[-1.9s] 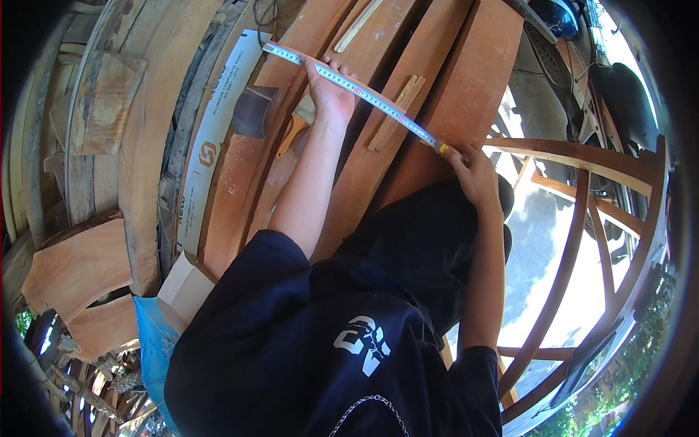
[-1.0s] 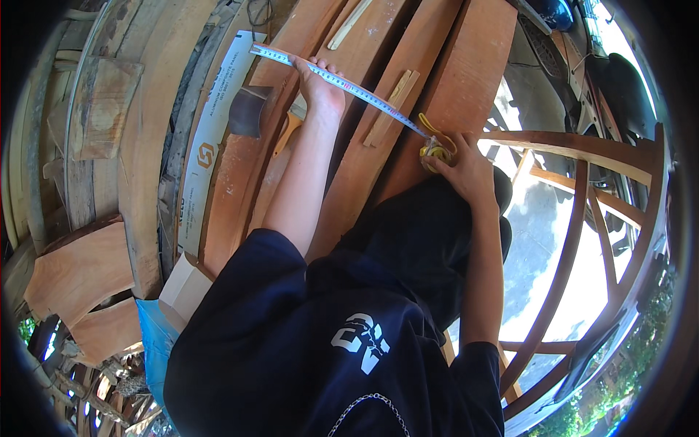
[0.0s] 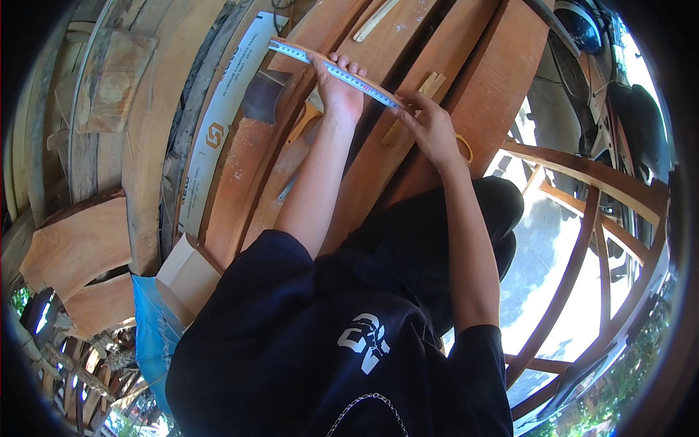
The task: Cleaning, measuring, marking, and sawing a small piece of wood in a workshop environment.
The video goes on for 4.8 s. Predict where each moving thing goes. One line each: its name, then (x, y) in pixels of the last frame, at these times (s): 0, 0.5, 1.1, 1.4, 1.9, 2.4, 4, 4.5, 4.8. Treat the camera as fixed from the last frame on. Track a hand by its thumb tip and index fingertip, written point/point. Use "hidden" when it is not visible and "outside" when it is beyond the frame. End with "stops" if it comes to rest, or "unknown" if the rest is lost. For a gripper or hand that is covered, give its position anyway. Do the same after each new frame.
yellow tape measure: (371, 92) (367, 91) (366, 85) (362, 83) (373, 94) (389, 99) (397, 84) stops
thin curved wooden strip: (341, 68) (339, 69) (347, 65) (343, 65) (338, 65) (350, 64) (359, 44) stops
blue ballpoint pen: hidden hidden hidden hidden hidden hidden (622, 203) (441, 127) (446, 126)
left hand: (307, 54)/(335, 60) (308, 56)/(338, 60) (290, 115)/(293, 113) (279, 164)/(279, 162) (362, 77)/(378, 76) (371, 74)/(385, 78) (390, 65)/(402, 72) (381, 65)/(392, 72) (386, 62)/(399, 70)
right hand: (398, 110)/(405, 95) (400, 110)/(403, 102) (403, 106)/(405, 97) (403, 106)/(403, 97) (403, 109)/(403, 99) (460, 117)/(470, 93) (646, 198)/(656, 182) (434, 134)/(441, 127) (439, 128)/(450, 130)

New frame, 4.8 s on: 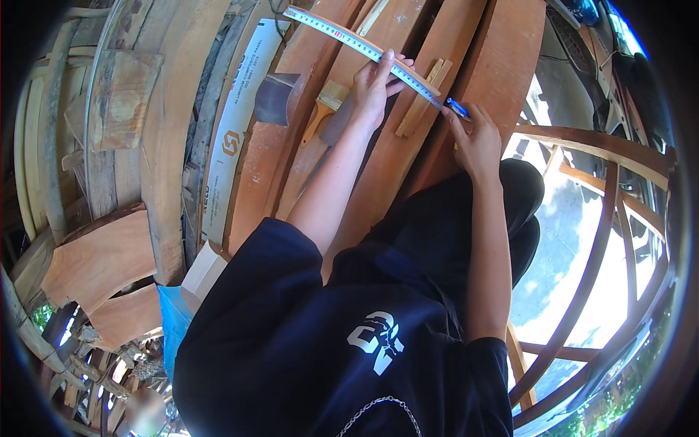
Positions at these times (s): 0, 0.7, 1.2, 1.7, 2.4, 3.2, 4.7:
left hand: (390, 51)/(404, 58) (371, 48)/(385, 54) (356, 49)/(388, 53) stops
right hand: (451, 111)/(463, 113) (452, 117)/(460, 113) (453, 115)/(457, 119) (450, 118)/(452, 117) stops

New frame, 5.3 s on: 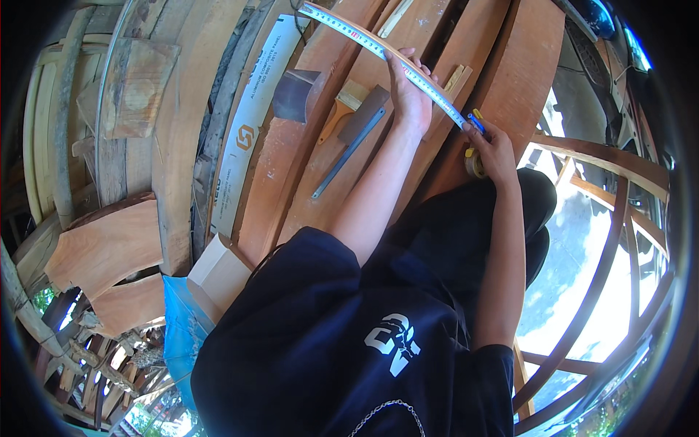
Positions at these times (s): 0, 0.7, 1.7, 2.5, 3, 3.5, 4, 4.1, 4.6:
yellow tape measure: (413, 76) (412, 70) (420, 88) (424, 98) (423, 98) (422, 98) (413, 93) stops
thin curved wooden strip: (391, 50) (387, 41) (387, 60) (390, 75) (389, 74) stops
blue ballpoint pen: (476, 123) (480, 124) (488, 145) (510, 138) (512, 139) (504, 119) (459, 104) stops
left hand: (384, 52)/(414, 53) (396, 48)/(411, 50) (396, 60)/(407, 65) (397, 73)/(407, 77) unknown
right hand: (468, 125)/(470, 129) (470, 124)/(470, 128) (492, 168)/(502, 140) (501, 154)/(517, 139) (498, 127)/(516, 152) (499, 97)/(480, 100) (440, 97)/(438, 93) stops

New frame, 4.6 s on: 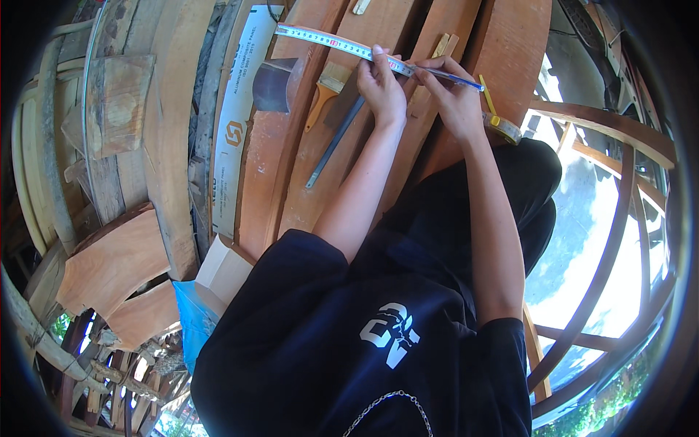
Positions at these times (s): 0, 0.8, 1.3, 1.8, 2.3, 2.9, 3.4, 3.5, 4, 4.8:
yellow tape measure: (396, 66) (398, 65) (399, 65) (400, 65) (400, 64) (402, 62) (403, 63) (404, 63) (411, 68) (413, 74)
blue ballpoint pen: (447, 75) (450, 75) (450, 74) (450, 73) (451, 74) (452, 73) (452, 73) (452, 73) (538, 98) (525, 99)
right hand: (423, 71)/(422, 67) (426, 70)/(422, 66) (427, 69)/(423, 65) (428, 67)/(424, 64) (428, 67)/(426, 64) (428, 66)/(426, 63) (429, 66)/(427, 62) (429, 66)/(427, 63) (537, 88)/(533, 69) (529, 107)/(531, 99)

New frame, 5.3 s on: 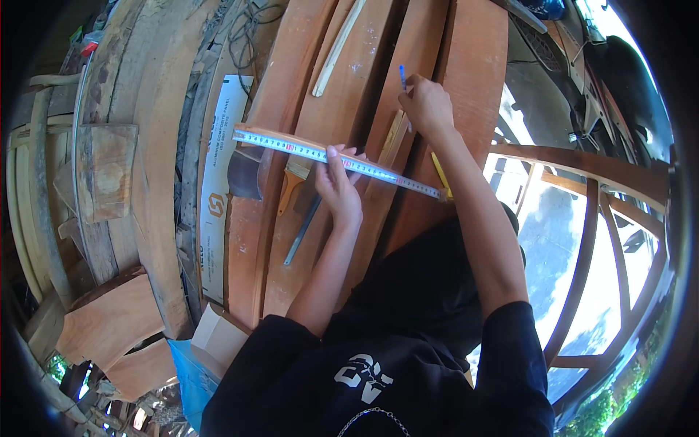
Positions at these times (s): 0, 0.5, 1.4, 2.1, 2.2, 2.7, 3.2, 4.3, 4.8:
yellow tape measure: (356, 166) (359, 163) (312, 191) (336, 203) (350, 171) (400, 205) (358, 231) (369, 236) (369, 236)
thin curved wooden strip: (310, 145) (309, 143) (238, 145) (293, 139) (346, 129) (365, 157) (295, 186) (367, 137) (440, 152)
hacksaw blade: (301, 232) (301, 232) (301, 232) (301, 232) (301, 232) (301, 232) (318, 198) (393, 221) (488, 221)
left hand: (331, 151)/(344, 146) (328, 148)/(341, 144) (258, 155)/(277, 144) (319, 167)/(321, 168) (362, 178)/(353, 177) (361, 200)/(348, 199) (317, 211)/(295, 203) (394, 196)/(392, 186) (402, 183)/(432, 201)
right hand: (407, 98)/(414, 88) (417, 98)/(431, 77) (389, 227)/(401, 208) (362, 236)/(368, 221) (370, 227)/(375, 213) (392, 202)/(399, 192) (360, 225)/(354, 206) (403, 236)/(390, 230) (466, 251)/(458, 239)

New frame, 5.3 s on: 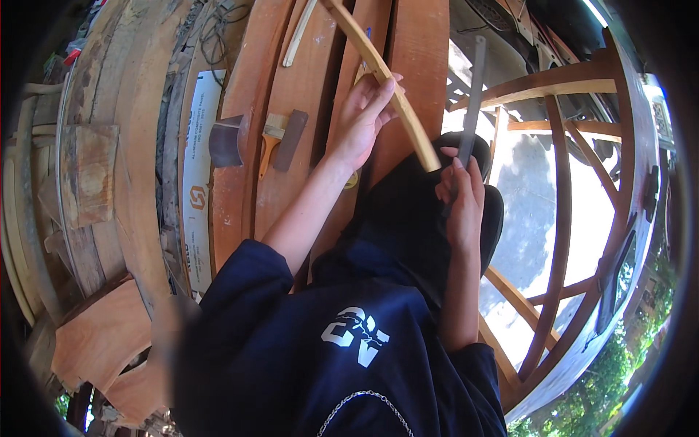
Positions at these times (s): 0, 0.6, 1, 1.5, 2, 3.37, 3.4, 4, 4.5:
thin curved wooden strip: (389, 83) (389, 86) (404, 75) (422, 73) (420, 71) (423, 53) stops
hacksaw blade: (472, 115) (543, 161) (523, 124) (505, 102) (498, 100) (500, 76) (499, 73) (492, 69) (477, 73)
left hand: (387, 80)/(395, 74) (412, 89)/(411, 75) (423, 72)/(426, 68) (419, 69)/(424, 82) (447, 102)/(438, 71) (450, 70)/(449, 38) (451, 69)/(449, 37) (450, 64)/(450, 45) (449, 62)/(446, 53)
right hand: (458, 159)/(444, 151) (474, 192)/(461, 181) (470, 177)/(458, 169) (474, 162)/(463, 156) (478, 162)/(468, 156) (485, 142)/(486, 132) (483, 140)/(485, 128) (476, 140)/(482, 123) (475, 144)/(476, 130)

